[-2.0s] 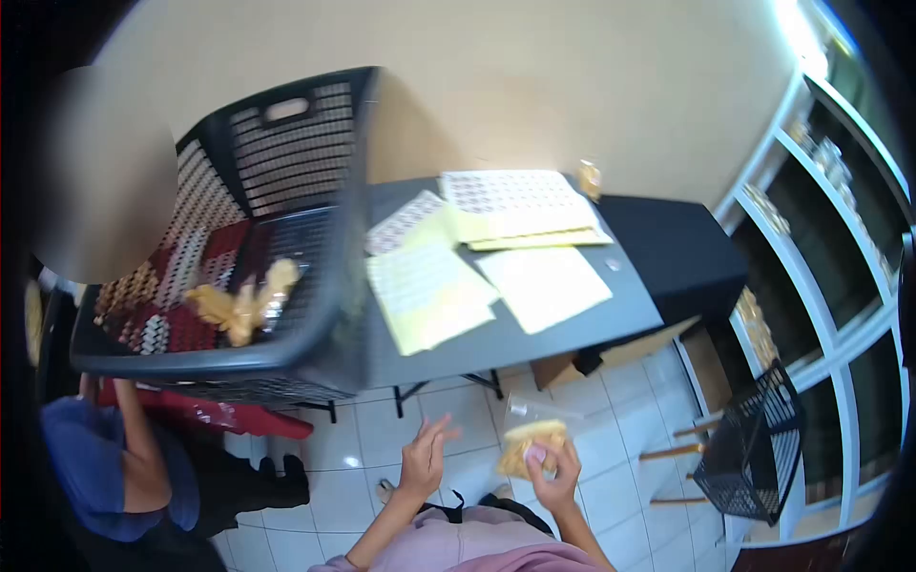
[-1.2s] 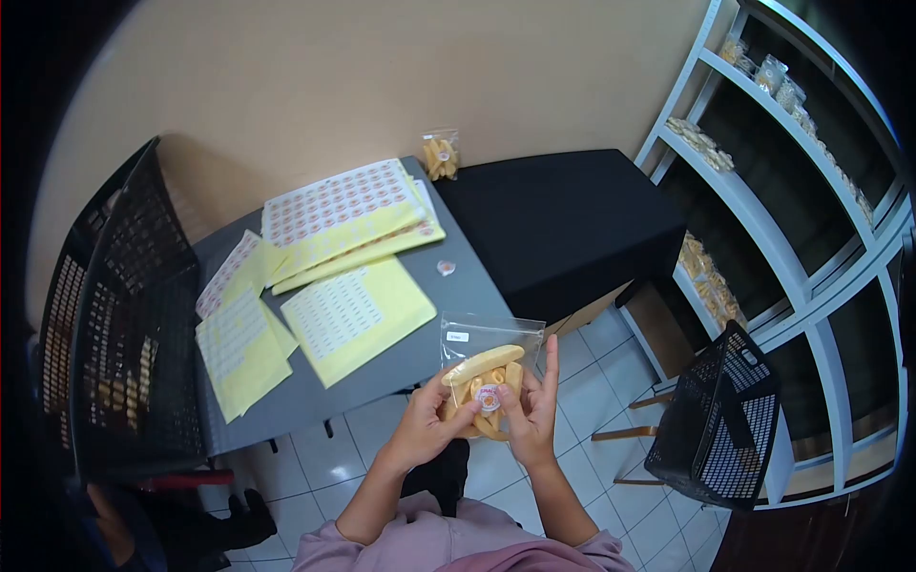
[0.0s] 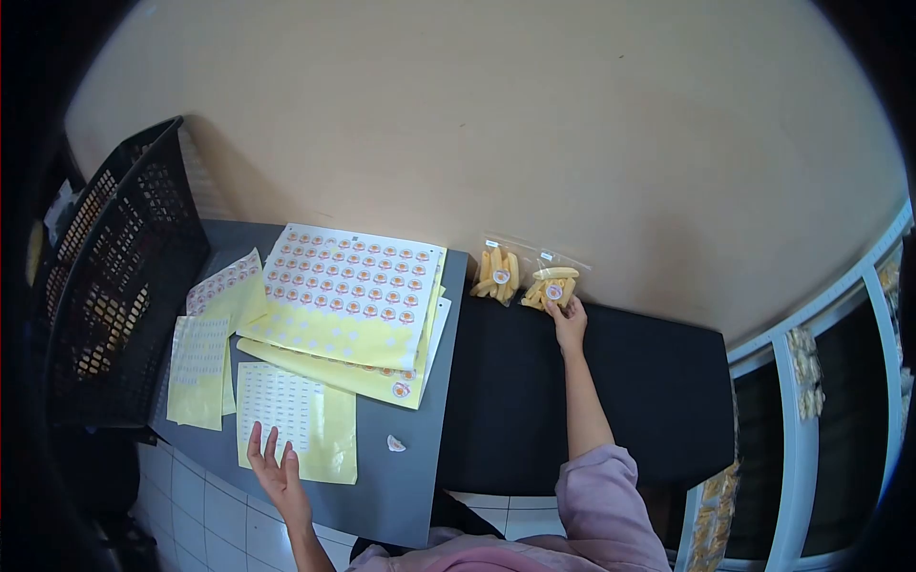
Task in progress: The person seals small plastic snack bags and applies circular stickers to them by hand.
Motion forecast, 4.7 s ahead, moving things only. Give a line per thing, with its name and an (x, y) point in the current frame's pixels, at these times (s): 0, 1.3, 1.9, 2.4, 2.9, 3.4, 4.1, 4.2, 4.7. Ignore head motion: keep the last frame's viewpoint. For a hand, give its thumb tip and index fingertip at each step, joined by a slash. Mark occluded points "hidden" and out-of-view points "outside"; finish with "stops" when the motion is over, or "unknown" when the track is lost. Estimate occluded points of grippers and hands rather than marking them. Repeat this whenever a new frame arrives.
clear zip bag of snack sticks: hidden hidden (84, 364) (84, 364) (84, 364) (65, 354) hidden hidden (99, 358)
left hand: (289, 453)/(256, 426) (192, 487)/(182, 464) (139, 542)/(122, 519) (182, 494)/(165, 481) (146, 482)/(140, 473) (149, 488)/(146, 484) (138, 476)/(137, 470) (141, 476)/(142, 470) (151, 489)/(155, 464)
right hand: (549, 302)/(559, 291) (276, 446)/(264, 439) (130, 485)/(138, 491) unknown

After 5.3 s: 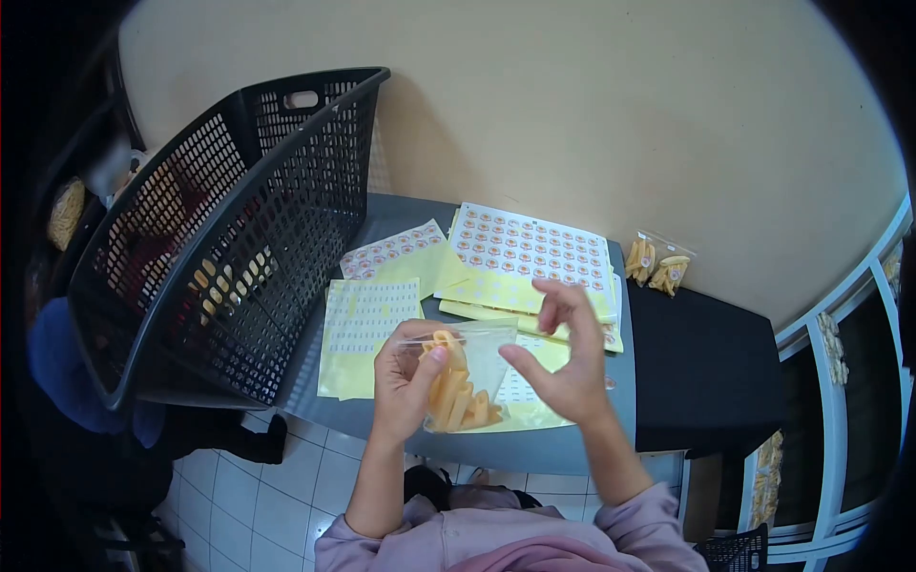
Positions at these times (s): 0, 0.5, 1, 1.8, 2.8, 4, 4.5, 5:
clear zip bag of snack sticks: (461, 380) (445, 359) (419, 342) (421, 346) (430, 351) (429, 366) (432, 373) (437, 369)
left hand: (444, 348)/(446, 334) (419, 325)/(420, 303) (403, 329)/(398, 305) (413, 337)/(401, 302) (426, 323)/(422, 305) (419, 335)/(384, 285) (438, 340)/(408, 283) (446, 335)/(411, 280)
right hand: (498, 353)/(515, 301) (444, 375)/(440, 343) (432, 359)/(422, 347) (415, 367)/(419, 338) (431, 343)/(441, 315) (444, 341)/(449, 312) (452, 344)/(453, 330) (456, 340)/(457, 333)

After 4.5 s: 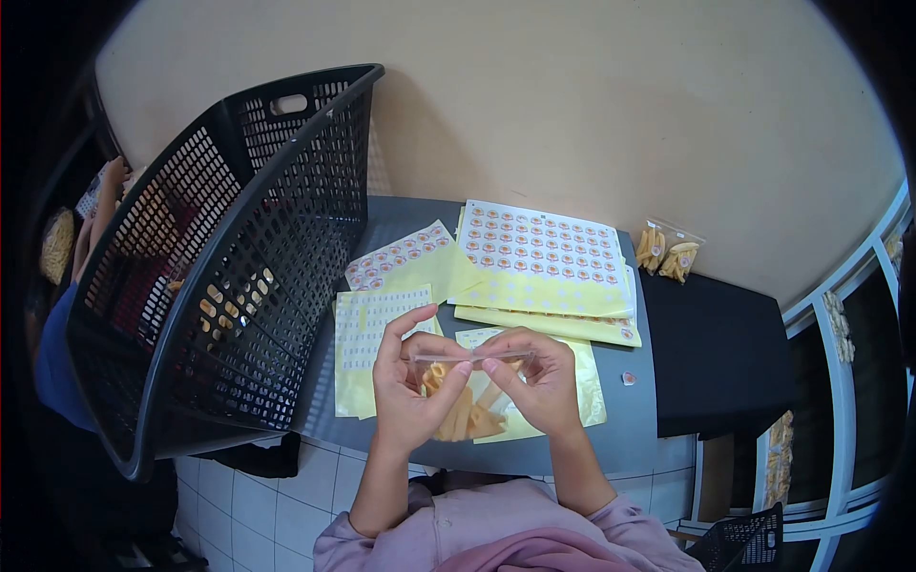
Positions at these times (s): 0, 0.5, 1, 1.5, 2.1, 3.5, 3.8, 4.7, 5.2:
clear zip bag of snack sticks: (464, 398) (470, 392) (469, 383) (460, 370) (451, 363) (465, 355) (466, 353) (472, 363) (468, 361)
left hand: (469, 365)/(432, 306) (477, 359)/(434, 302) (465, 355)/(414, 298) (443, 354)/(398, 310) (446, 349)/(388, 284) (461, 348)/(456, 343) (451, 344)/(450, 342) (451, 358)/(431, 358) (443, 363)/(387, 359)
right hand: (484, 367)/(484, 352) (488, 362)/(489, 356) (488, 356)/(490, 349) (473, 351)/(477, 347) (463, 344)/(464, 343) (479, 342)/(481, 340) (488, 337)/(487, 334) (497, 338)/(499, 340) (498, 333)/(504, 333)

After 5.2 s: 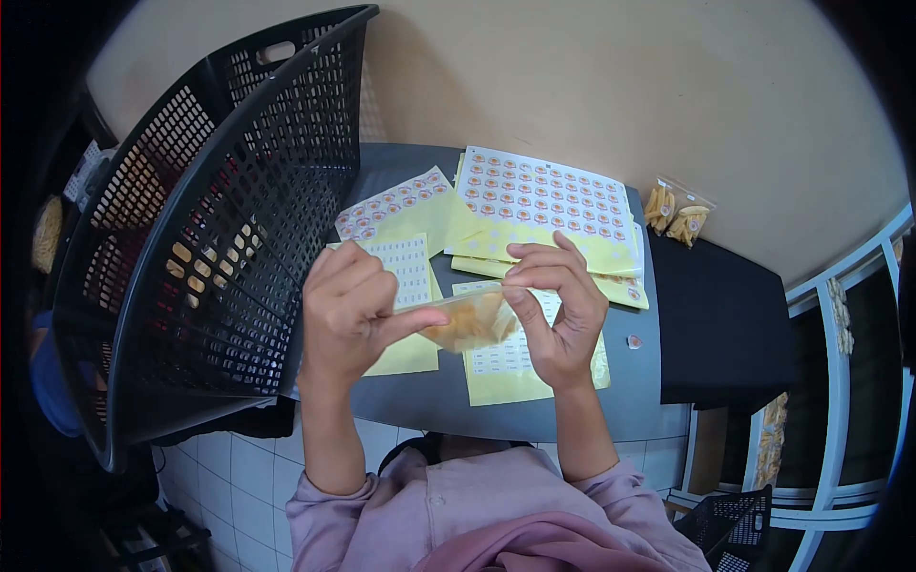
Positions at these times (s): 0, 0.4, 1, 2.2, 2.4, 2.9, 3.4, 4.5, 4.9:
clear zip bag of snack sticks: (468, 319) (394, 321) (342, 343) (504, 293) (506, 293) (522, 286) (525, 295) (448, 328) (467, 343)
yellow sheet of small white labels: (527, 345) (527, 345) (527, 345) (537, 363) stops
small white label: hidden hidden hidden hidden hidden hidden (579, 296) (550, 311) (537, 318)
left hand: (438, 320)/(373, 317) (381, 358)/(362, 303) (322, 346)/(371, 331) (490, 277)/(521, 293) (491, 278)/(520, 293) (498, 287)/(525, 286) (529, 326)/(511, 272) (458, 303)/(501, 289) (480, 319)/(542, 332)
right hand: (503, 287)/(510, 287) (453, 287)/(453, 266) (580, 299)/(586, 281) (559, 322)/(576, 306) (562, 320)/(574, 308) (567, 317)/(572, 315) (586, 303)/(588, 298) (607, 301)/(600, 293) (548, 322)/(536, 324)

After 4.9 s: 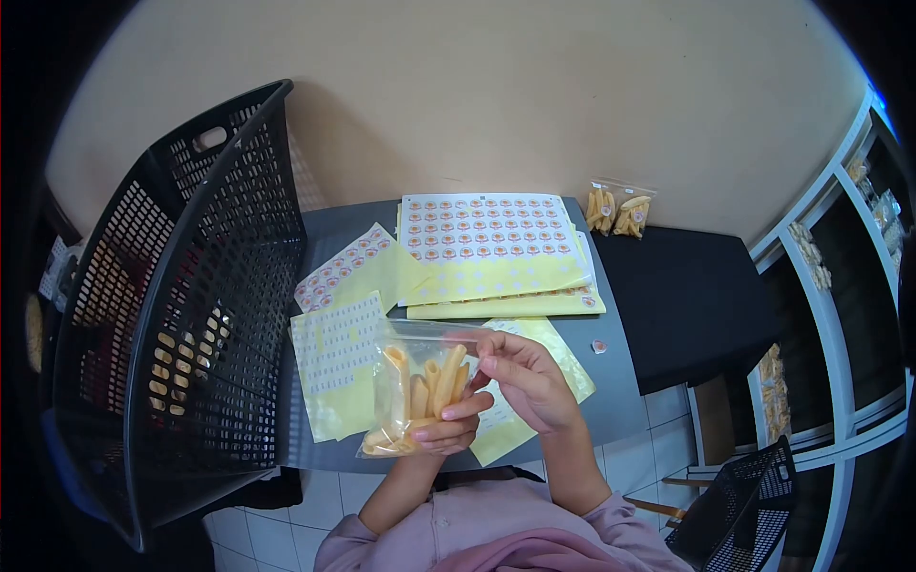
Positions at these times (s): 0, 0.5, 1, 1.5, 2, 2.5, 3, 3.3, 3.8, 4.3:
clear zip bag of snack sticks: (422, 390) (442, 378) (449, 369) (454, 361) (455, 356) (456, 357) (348, 410) (371, 424) (347, 397) (346, 396)
small white label: (475, 357) (476, 342) (437, 357) (428, 358) (428, 360) (432, 362) hidden hidden hidden hidden
left hand: (431, 366)/(487, 367) (439, 404)/(426, 336) (457, 384)/(425, 332) (456, 383)/(424, 331) (458, 385)/(424, 331) (450, 389)/(420, 340) (334, 411)/(321, 383) (351, 417)/(345, 389) (332, 394)/(329, 371) (330, 393)/(328, 370)
right hand: (486, 359)/(476, 362) (488, 341)/(477, 339) (447, 362)/(449, 357) (435, 361)/(444, 353) (438, 353)/(462, 336) (439, 357)/(471, 331) (436, 290)/(438, 279) (338, 305)/(332, 290) (326, 301)/(318, 289) (323, 310)/(318, 287)

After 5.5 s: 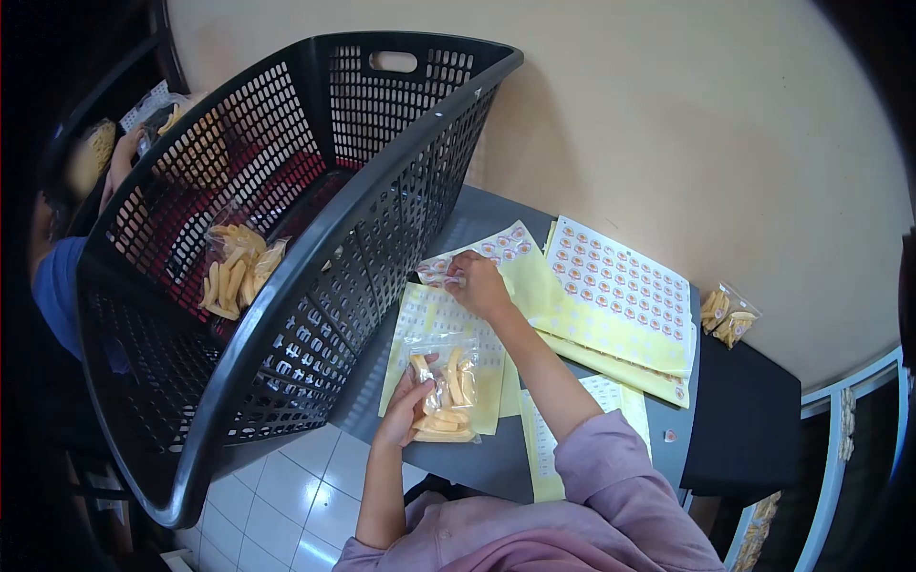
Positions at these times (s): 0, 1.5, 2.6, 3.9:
clear zip bag of snack sticks: (444, 389) (444, 392) (445, 393) (435, 301)
left hand: (431, 382)/(433, 357) (433, 382)/(434, 356) (433, 384)/(435, 359) (416, 292)/(445, 280)

